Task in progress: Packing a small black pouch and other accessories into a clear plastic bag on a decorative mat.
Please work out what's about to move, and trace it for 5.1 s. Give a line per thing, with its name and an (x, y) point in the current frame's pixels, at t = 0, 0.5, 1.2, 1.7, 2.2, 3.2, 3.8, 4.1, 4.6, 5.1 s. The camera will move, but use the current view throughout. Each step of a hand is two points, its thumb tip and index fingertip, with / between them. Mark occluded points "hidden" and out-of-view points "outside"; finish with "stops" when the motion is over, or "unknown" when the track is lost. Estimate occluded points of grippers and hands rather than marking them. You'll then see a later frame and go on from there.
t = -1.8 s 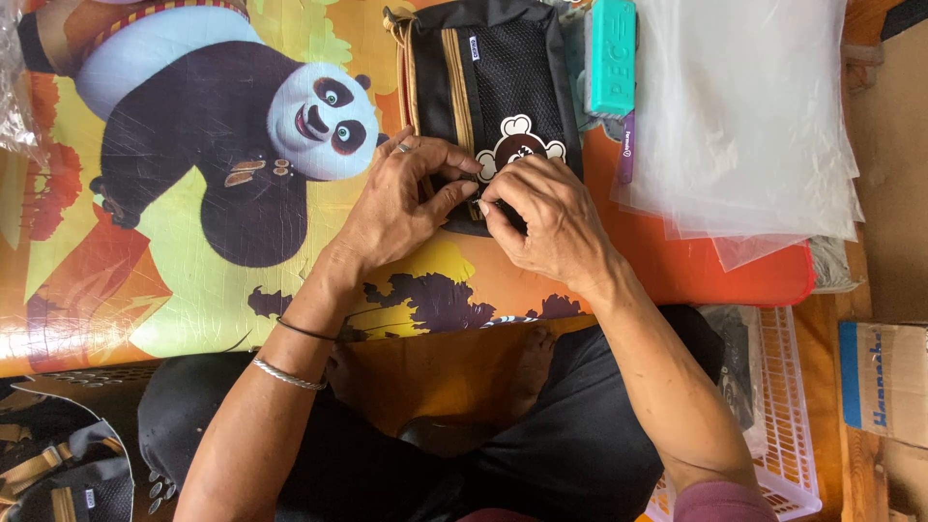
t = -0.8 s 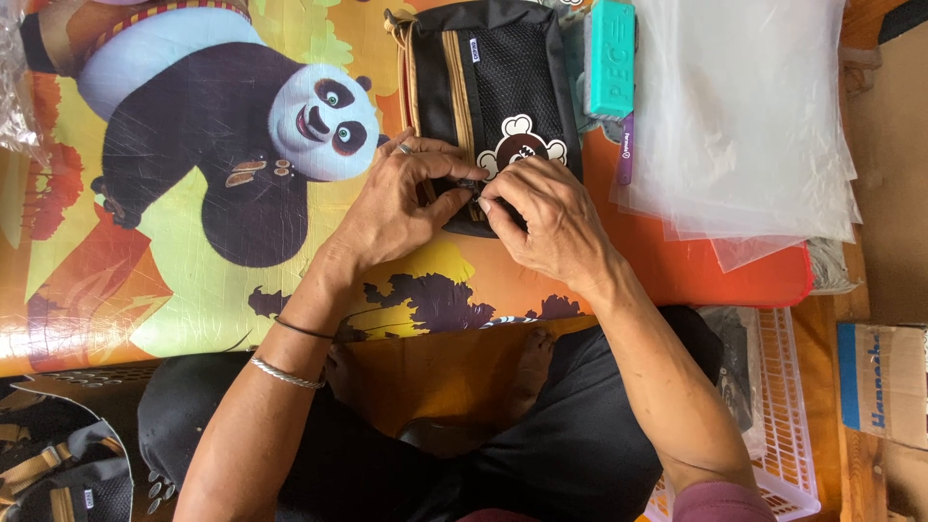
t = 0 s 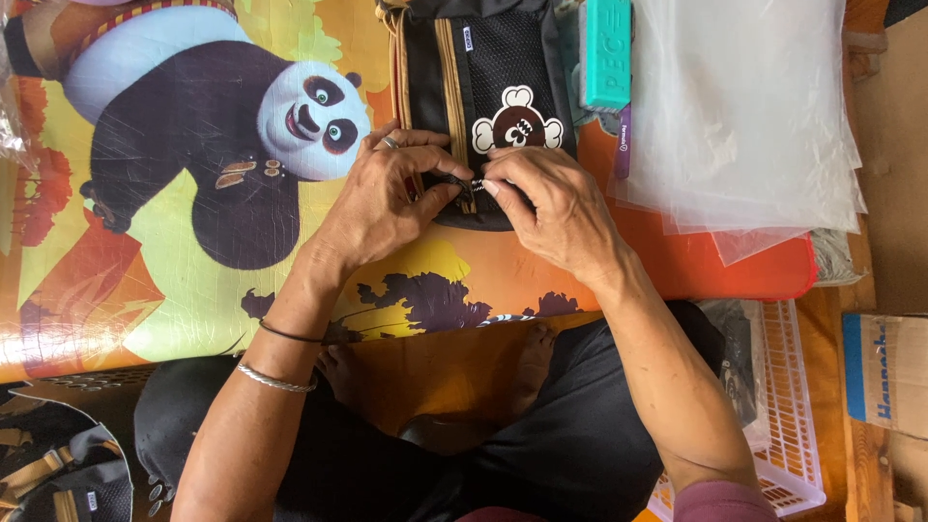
skull-and-crossbones tag with chain: (518, 128) (514, 132) (515, 143) stops
right hand: (490, 181)/(488, 184) (494, 170)/(495, 172) (495, 187)/(493, 189) (485, 198)/(484, 206) (485, 189)/(486, 196) (476, 191)/(471, 192) (482, 190)/(474, 184) (481, 187)/(475, 184) (487, 183)/(477, 187) (490, 195)/(485, 196)

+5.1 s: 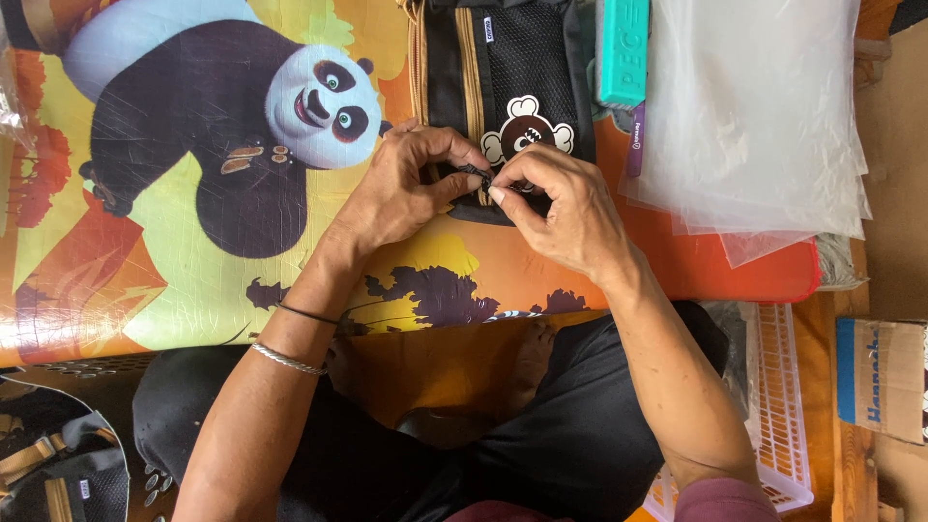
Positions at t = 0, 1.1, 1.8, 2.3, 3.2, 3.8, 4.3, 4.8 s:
left hand: (479, 181)/(483, 167) (477, 182)/(485, 168) (475, 178)/(484, 166) (474, 179)/(484, 166) (464, 183)/(473, 142) (478, 192)/(485, 147) (437, 204)/(444, 174) (470, 148)/(471, 150)
right hand: (501, 188)/(497, 189) (495, 183)/(491, 189) (493, 185)/(486, 197) (494, 187)/(488, 178) (494, 190)/(489, 179) (484, 188)/(477, 183) (484, 186)/(481, 190) (484, 188)/(482, 190)

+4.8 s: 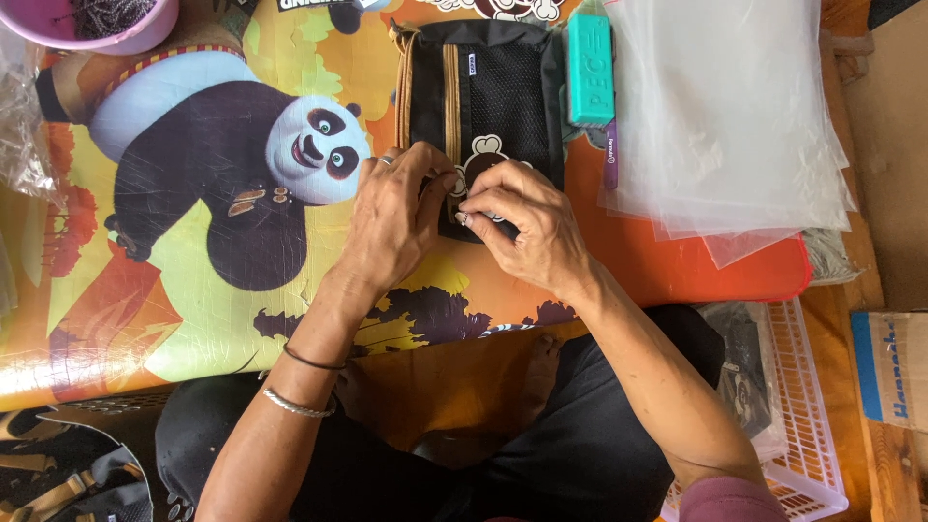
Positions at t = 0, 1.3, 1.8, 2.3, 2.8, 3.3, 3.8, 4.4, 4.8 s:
skull-and-crossbones tag with chain: (486, 168) (480, 178) (478, 171) (439, 159) (448, 164) (450, 162) (440, 168) (428, 165) (427, 167)
left hand: (449, 176)/(450, 178) (441, 191)/(462, 195) (436, 197)/(466, 199) (437, 194)/(463, 176) (444, 194)/(459, 186) (453, 192)/(463, 183) (446, 187)/(438, 207) (420, 206)/(420, 196) (423, 214)/(433, 214)
right hand: (465, 211)/(463, 213) (478, 200)/(469, 200) (475, 204)/(467, 205) (480, 197)/(471, 198) (470, 202)/(460, 203) (468, 197)/(463, 196) (464, 201)/(460, 205) (462, 213)/(453, 216) (462, 217)/(453, 217)

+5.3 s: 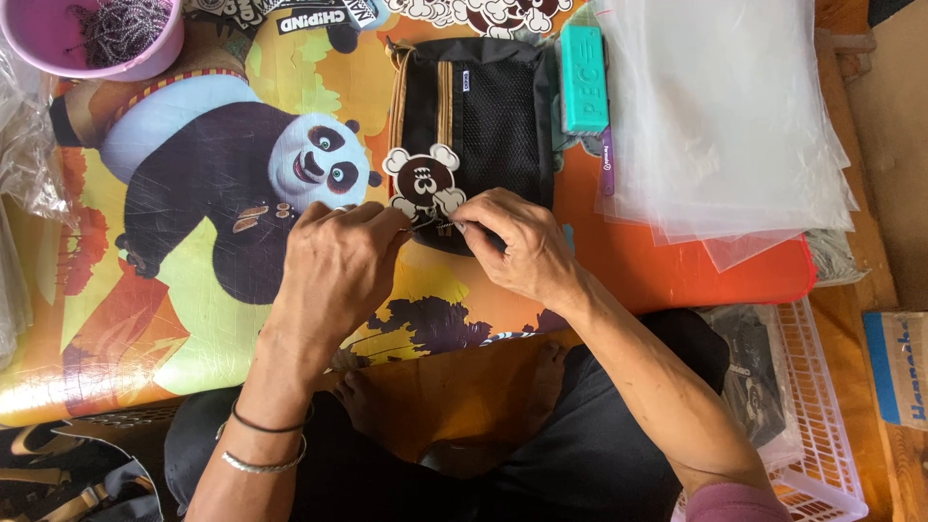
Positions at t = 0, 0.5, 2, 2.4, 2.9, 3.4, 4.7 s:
skull-and-crossbones tag with chain: (423, 183) (429, 184) (465, 176) (460, 181) (471, 189) (477, 191) (474, 224)
left hand: (399, 228)/(400, 241) (431, 232)/(451, 238) (444, 221)/(451, 223) (409, 217)/(420, 216) (388, 211)/(396, 217) (421, 232)/(424, 164) (448, 256)/(417, 204)
right hand: (466, 218)/(457, 223) (447, 235)/(433, 239) (455, 214)/(457, 219) (483, 211)/(487, 217) (494, 202)/(504, 213) (501, 226)/(483, 157) (463, 267)/(465, 182)

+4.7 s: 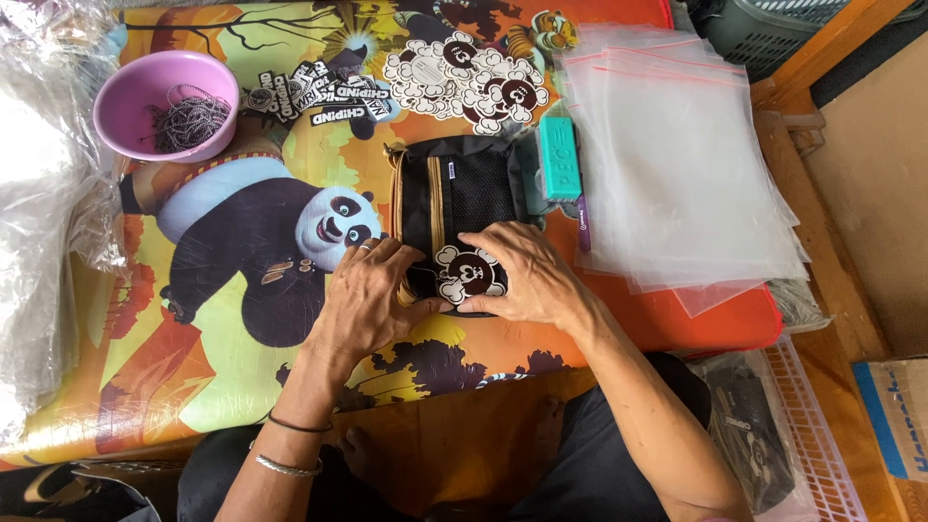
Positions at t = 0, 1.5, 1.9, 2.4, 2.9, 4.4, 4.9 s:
black pouch with tan zippers: (460, 220) (434, 236) (433, 230) (434, 215) stops
skull-and-crossbones tag with chain: (468, 274) (437, 274) stops
clear plastic bag: (674, 171) (674, 171) (674, 171) (674, 171) (674, 171) (664, 173) (697, 246)
left hand: (446, 304)/(420, 259) (405, 251)/(397, 217) (402, 243)/(395, 211) (394, 221)/(393, 196) (378, 204)/(384, 191) (621, 235)/(630, 236) (601, 338)/(611, 233)
right hand: (460, 313)/(462, 241) (541, 215)/(556, 191) (481, 255)/(485, 226) (481, 236)/(482, 212) (634, 305)/(664, 239) (698, 264)/(691, 250) (786, 352)/(743, 335)

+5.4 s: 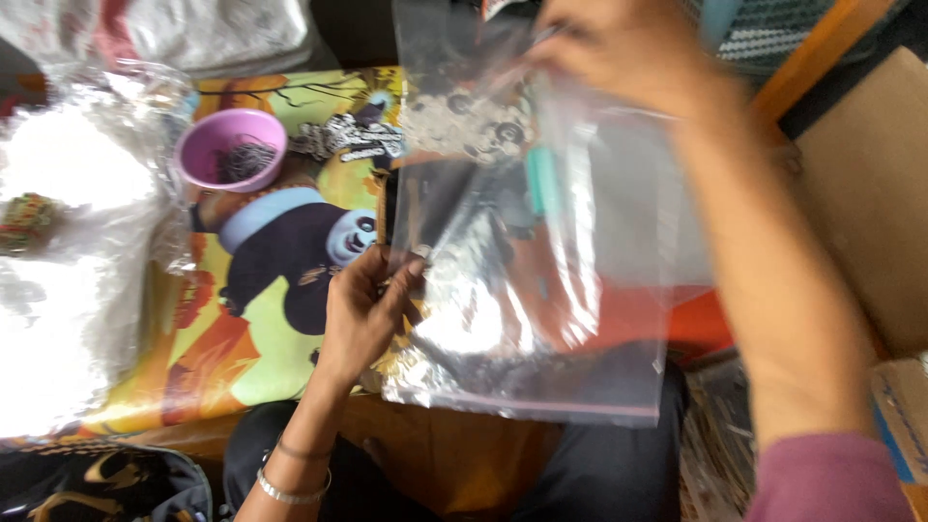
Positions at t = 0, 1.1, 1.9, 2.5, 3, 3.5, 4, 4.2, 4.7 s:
clear plastic bag: (534, 239) (438, 224) (437, 223) (435, 234) (430, 229) (435, 230) (433, 245) (437, 256) (435, 258)
teal rectangular box: (542, 180) (542, 180) (542, 180) (538, 171) (528, 179) (529, 179) (548, 157) (440, 239) (438, 138)
left hand: (423, 264)/(413, 285) (423, 310)/(421, 301) (426, 312)/(429, 310) (429, 330)/(447, 310) (429, 304)/(429, 310) (433, 317)/(434, 317) (433, 352)/(445, 343) (424, 368)/(452, 335) (422, 377)/(453, 339)
right hand: (545, 53)/(561, 40) (519, 294)/(505, 295) (521, 252)/(529, 240) (536, 198)/(550, 177) (467, 314)/(471, 294) (514, 216)/(528, 193) (548, 188)/(561, 162) (486, 262)/(461, 239) (467, 176)/(434, 144)

